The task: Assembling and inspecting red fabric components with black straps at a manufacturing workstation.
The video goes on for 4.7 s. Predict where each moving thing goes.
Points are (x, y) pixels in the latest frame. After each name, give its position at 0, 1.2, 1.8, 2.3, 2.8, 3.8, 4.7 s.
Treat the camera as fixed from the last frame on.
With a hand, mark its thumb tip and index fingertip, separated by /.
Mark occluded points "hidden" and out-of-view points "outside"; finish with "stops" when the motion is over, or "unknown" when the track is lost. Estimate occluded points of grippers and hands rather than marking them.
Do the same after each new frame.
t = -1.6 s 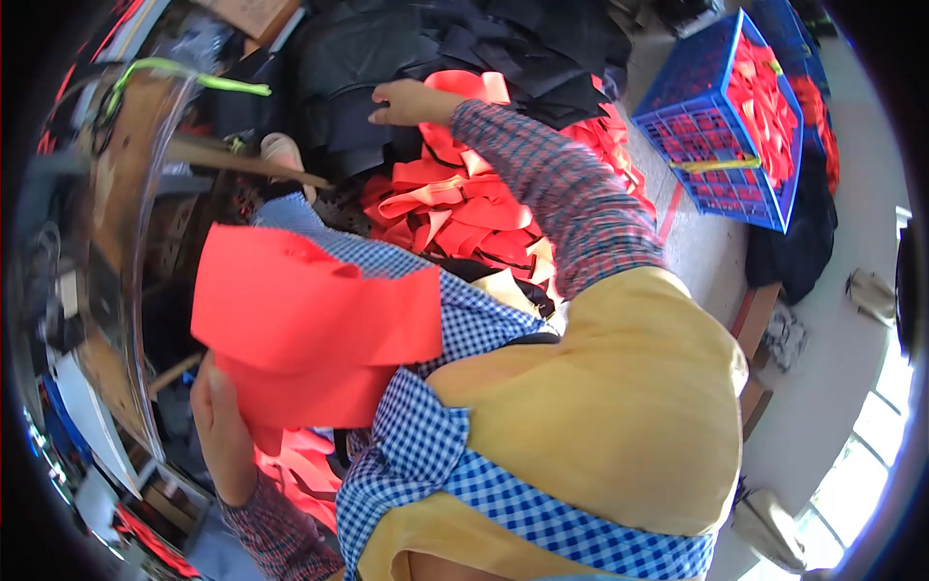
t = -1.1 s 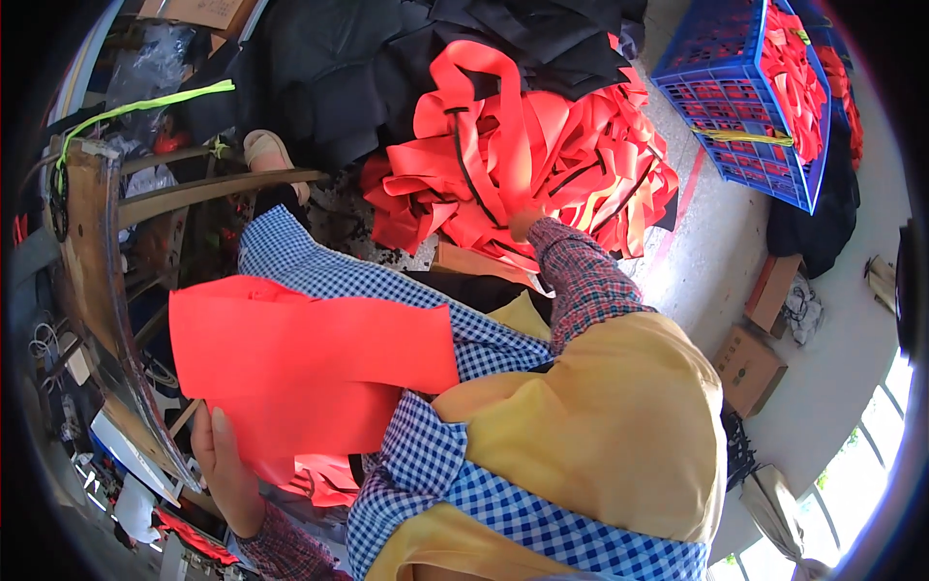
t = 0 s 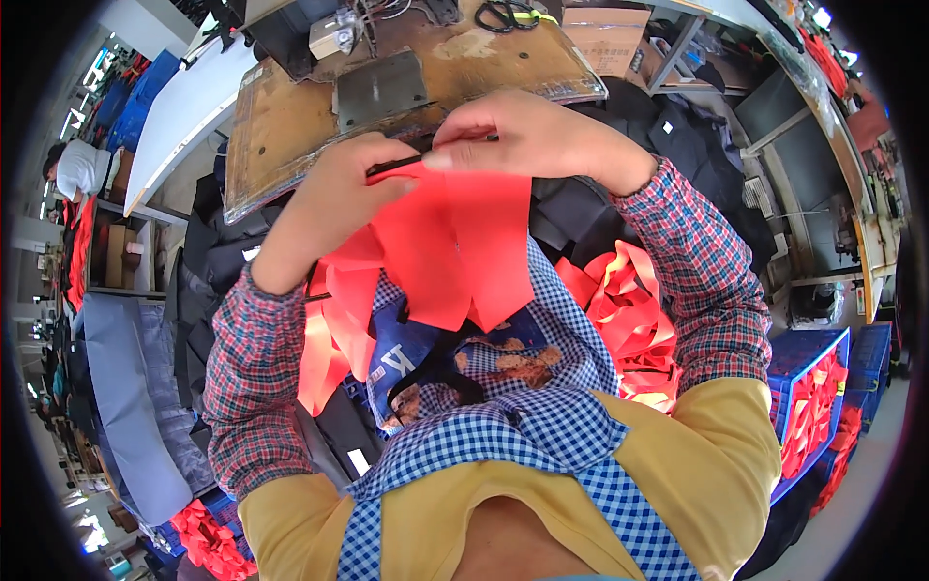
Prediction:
bunch of red fabric strips joined by black strap: (443, 240) (352, 152) (361, 143) (359, 131) (405, 219) (348, 213) (337, 155)
red fabric strip with black tab: hidden hidden hidden hidden hidden (473, 188) (443, 142)
left hand: (411, 188)/(411, 166) (329, 70)/(342, 65) (334, 52)/(346, 53) (297, 49)/(309, 46) (411, 169)/(425, 139) (370, 127)/(374, 110) (345, 62)/(362, 59)
right hand: (457, 161)/(450, 148) (376, 52)/(371, 58) (380, 43)/(370, 49) (403, 18)/(393, 23) (433, 182)/(418, 154) (407, 106)/(411, 104) (382, 46)/(376, 55)

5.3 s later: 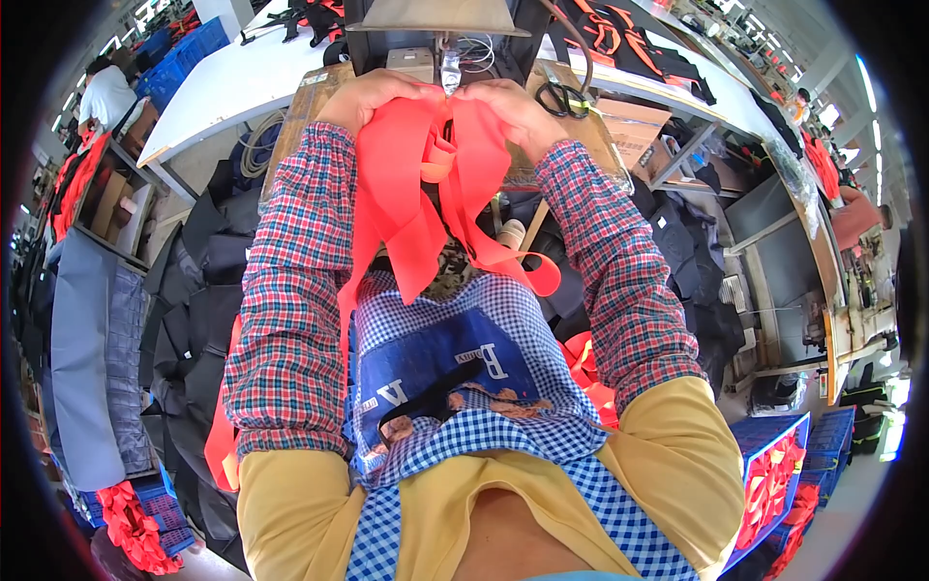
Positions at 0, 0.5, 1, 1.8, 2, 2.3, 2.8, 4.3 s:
bunch of red fabric strips joined by black strap: (399, 174) (360, 185) (673, 310) (456, 308) (451, 300) (437, 297) (431, 256) (420, 217)
red fabric strip with black tab: (479, 182) (647, 243) hidden hidden hidden hidden hidden hidden
left hand: (427, 96)/(440, 94) (370, 82)/(383, 66) (840, 177)/(825, 271) (490, 226)/(479, 201) (483, 222)/(474, 201) (468, 212)/(463, 195) (439, 150)/(439, 148) (431, 96)/(439, 101)
right hand: (460, 91)/(450, 95) (695, 159)/(680, 146) (847, 164)/(828, 121) (530, 221)/(535, 200) (515, 209)/(518, 199) (505, 210)/(503, 201) (481, 156)/(469, 153) (469, 97)/(458, 94)

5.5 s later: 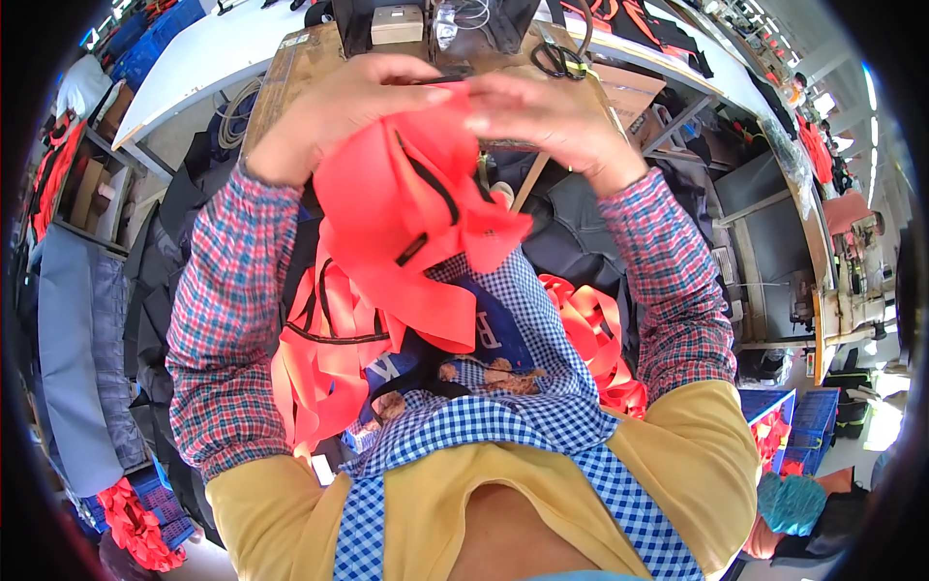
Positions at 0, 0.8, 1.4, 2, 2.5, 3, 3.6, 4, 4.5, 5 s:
bunch of red fabric strips joined by black strap: (404, 196) (418, 247) (377, 174) (385, 160) (387, 160) (349, 174) (607, 294) (472, 275) (411, 209) (398, 166)
red fabric strip with black tab: hidden (539, 238) (509, 160) (511, 142) (509, 138) (600, 186) hidden hidden hidden hidden
left hand: (429, 94)/(433, 90) (473, 181)/(467, 163) (412, 82)/(419, 80) (415, 64)/(423, 62) (413, 59)/(421, 57) (345, 65)/(356, 62) (609, 241)/(615, 235) (497, 201)/(492, 174) (428, 117)/(433, 106) (411, 66)/(420, 67)
right hand: (476, 117)/(452, 96) (509, 170)/(510, 152) (451, 75)/(447, 80) (449, 54)/(444, 61) (448, 49)/(440, 52) (637, 109)/(623, 97) (664, 199)/(652, 149) (532, 193)/(519, 151) (474, 118)/(465, 113) (456, 72)/(448, 69)

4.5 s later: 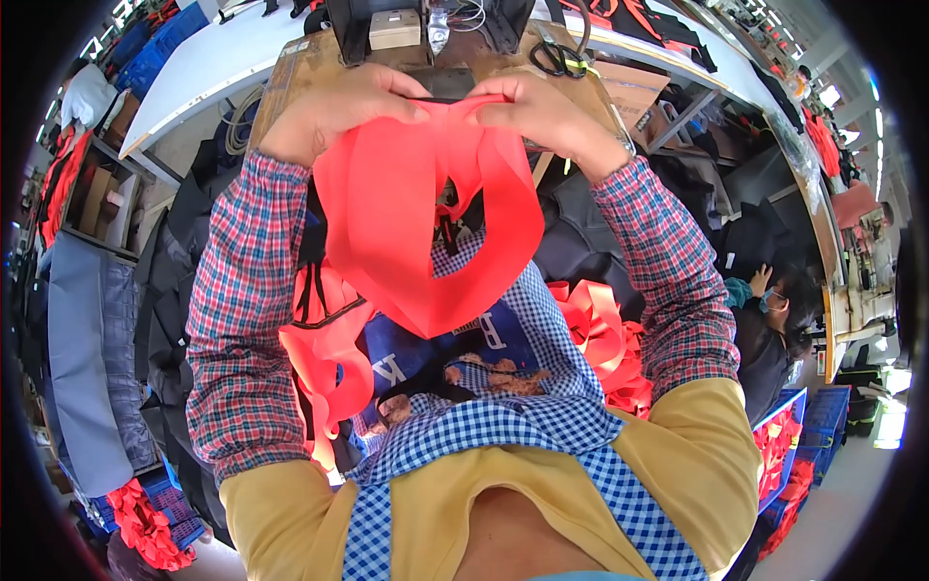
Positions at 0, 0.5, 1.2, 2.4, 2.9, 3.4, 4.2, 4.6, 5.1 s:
bunch of red fabric strips joined by black strap: (414, 211) (402, 169) (418, 162) (419, 160) (369, 185) (506, 248) (387, 193) (386, 167) (393, 164)
red fabric strip with black tab: hidden hidden hidden hidden hidden hidden (529, 195) (523, 158) (520, 143)
left hand: (427, 119)/(433, 108) (411, 69)/(421, 69) (416, 59)/(425, 58) (418, 57)/(426, 52) (372, 84)/(384, 70) (513, 204)/(505, 187) (427, 122)/(424, 116) (419, 81)/(418, 76) (418, 69)/(421, 65)
right hand: (474, 119)/(466, 114) (457, 73)/(450, 71) (459, 59)/(453, 62) (459, 57)/(452, 56) (503, 93)/(489, 78) (635, 148)/(614, 113) (476, 119)/(471, 114) (461, 73)/(455, 76) (455, 59)/(451, 60)

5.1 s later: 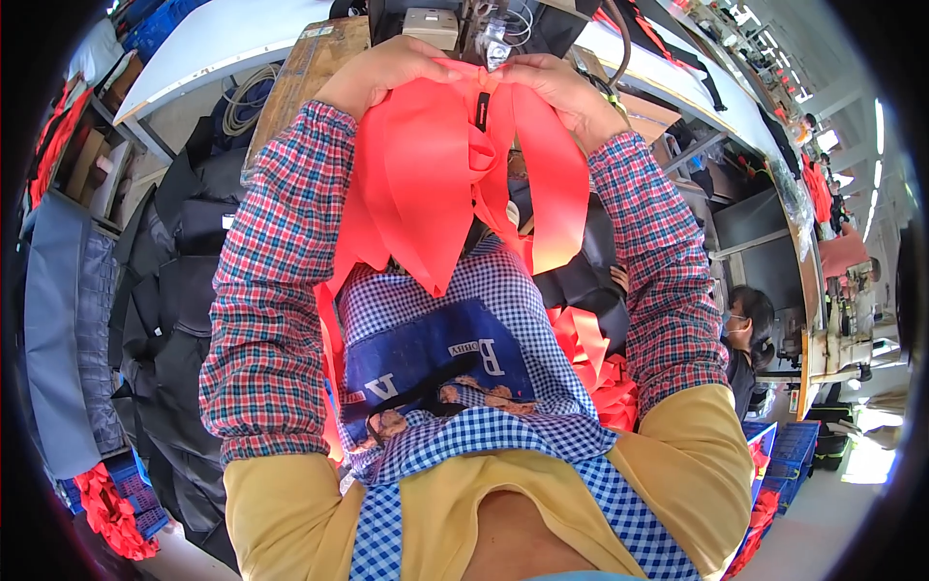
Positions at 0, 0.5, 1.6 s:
bunch of red fabric strips joined by black strap: (414, 174) (420, 162) (431, 245)
red fabric strip with black tab: (552, 174) (552, 164) (611, 349)
left hand: (457, 78)/(458, 74) (453, 71)/(462, 66) (431, 182)/(433, 157)
right hand: (497, 75)/(489, 74) (503, 71)/(494, 68) (652, 291)/(649, 259)

